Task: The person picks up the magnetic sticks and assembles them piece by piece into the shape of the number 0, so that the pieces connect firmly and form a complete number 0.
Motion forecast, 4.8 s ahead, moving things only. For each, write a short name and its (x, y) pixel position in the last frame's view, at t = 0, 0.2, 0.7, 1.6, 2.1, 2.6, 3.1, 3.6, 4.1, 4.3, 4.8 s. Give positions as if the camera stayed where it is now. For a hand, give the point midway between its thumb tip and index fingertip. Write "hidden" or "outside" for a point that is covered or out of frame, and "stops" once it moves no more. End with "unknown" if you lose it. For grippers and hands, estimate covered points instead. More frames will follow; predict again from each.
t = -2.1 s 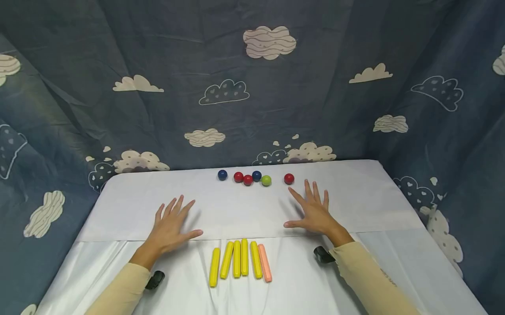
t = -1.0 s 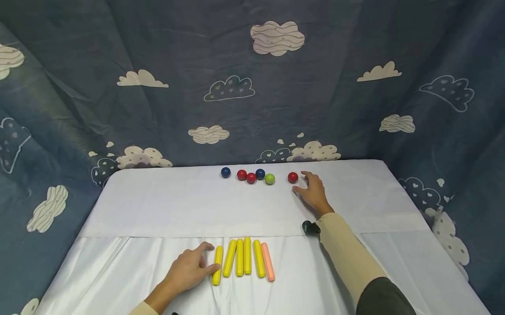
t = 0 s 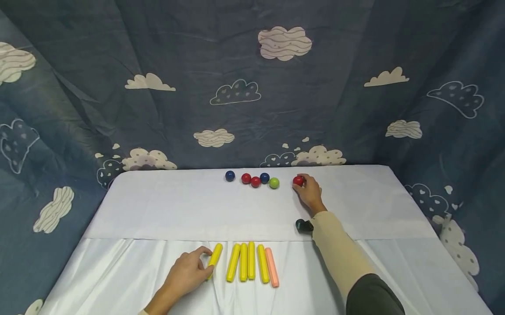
yellow magnetic stick: (214, 261) (215, 258) (223, 241) (242, 208) (252, 195) stops
red magnetic ball: (298, 181) (299, 182) (299, 183) (299, 184) (299, 185) (292, 190) (278, 193) (272, 196) stops
left hand: (222, 262) (221, 261) (228, 244) (245, 207) (255, 195) (256, 196) (256, 195) (256, 196) (256, 196) (250, 193) (240, 176)
right hand: (303, 180) (303, 181) (303, 183) (302, 183) (303, 184) (296, 190) (284, 192) (278, 194) stops

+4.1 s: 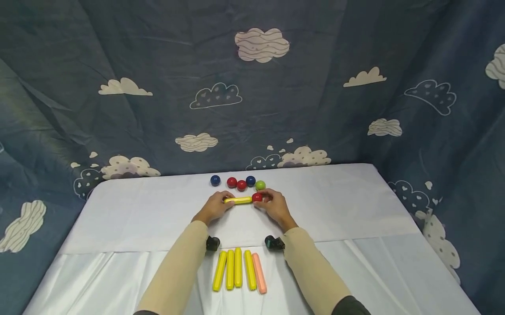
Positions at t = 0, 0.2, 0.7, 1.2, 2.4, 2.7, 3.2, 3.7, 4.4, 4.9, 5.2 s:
blue magnetic ball: (215, 180) (215, 180) (215, 179) (217, 185) (215, 198) stops
left hand: (242, 200) (235, 197) (226, 180) (226, 189) (227, 200) (229, 199) (223, 197) (225, 230) (231, 253) (232, 256) (228, 253)

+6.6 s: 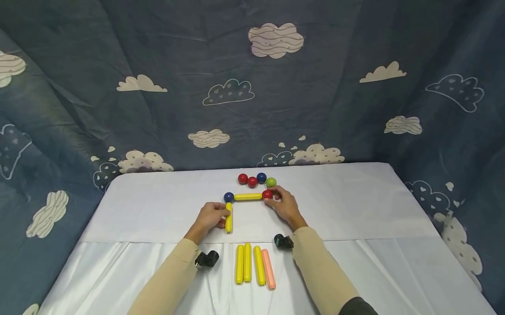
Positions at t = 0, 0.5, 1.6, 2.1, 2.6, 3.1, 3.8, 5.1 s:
red magnetic ball: (243, 179) (243, 179) (243, 179) (243, 179) (243, 178) (238, 178) (230, 192) (222, 231)
left hand: (237, 208) (234, 206) (240, 181) (251, 179) (252, 180) (247, 179) (241, 191) (234, 231)

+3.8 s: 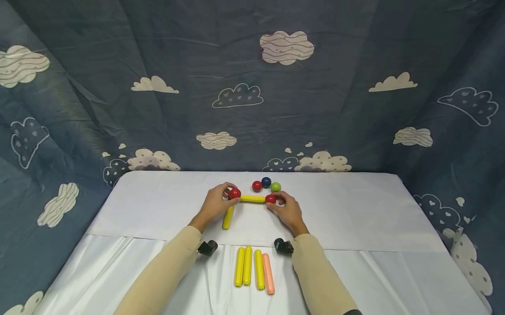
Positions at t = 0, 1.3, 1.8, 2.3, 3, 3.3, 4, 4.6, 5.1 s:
red magnetic ball: (234, 194) (225, 233) stops
yellow magnetic stick: (240, 267) (240, 267) (240, 267) (240, 267) (240, 267) (240, 267) (240, 267) (237, 266) (228, 261)
left hand: (246, 194) (236, 233) (239, 232) (240, 231) (238, 230) (238, 237) (250, 256) (248, 255) (236, 251)

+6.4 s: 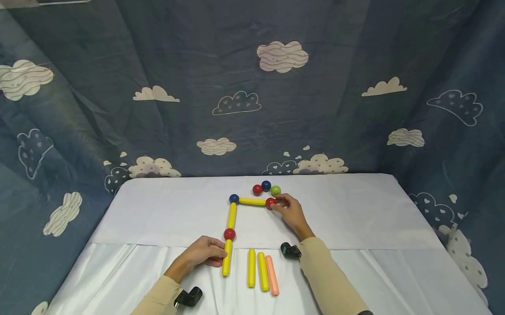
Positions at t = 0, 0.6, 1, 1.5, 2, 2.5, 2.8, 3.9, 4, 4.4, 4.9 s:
green magnetic ball: (275, 190) (275, 190) (275, 191) (280, 191) (266, 215) (234, 262) (229, 281) (225, 285) stops
right hand: (280, 200) (285, 185) (281, 189) (286, 188) (269, 214) (239, 262) (234, 279) (231, 286) (230, 286) (246, 265) (257, 265)

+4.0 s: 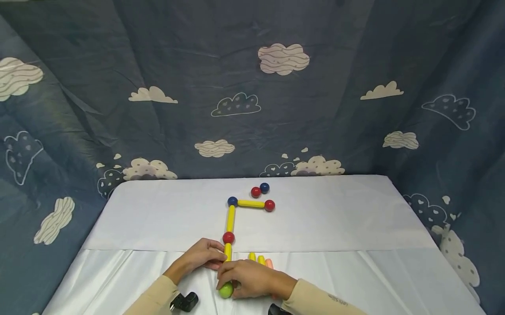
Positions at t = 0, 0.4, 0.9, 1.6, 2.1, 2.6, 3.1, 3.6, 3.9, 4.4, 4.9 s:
yellow magnetic stick: (252, 257) (252, 257) (257, 276) (249, 277) (250, 288) stops
left hand: (235, 252) (236, 254) (235, 252) (235, 253) (236, 253) (237, 253) (236, 254) (232, 275) (236, 285) stops
right hand: (232, 291) (247, 269) (258, 268) (254, 270) (255, 286) (258, 291) (257, 291) (257, 291) (258, 290) (258, 287) (270, 255)

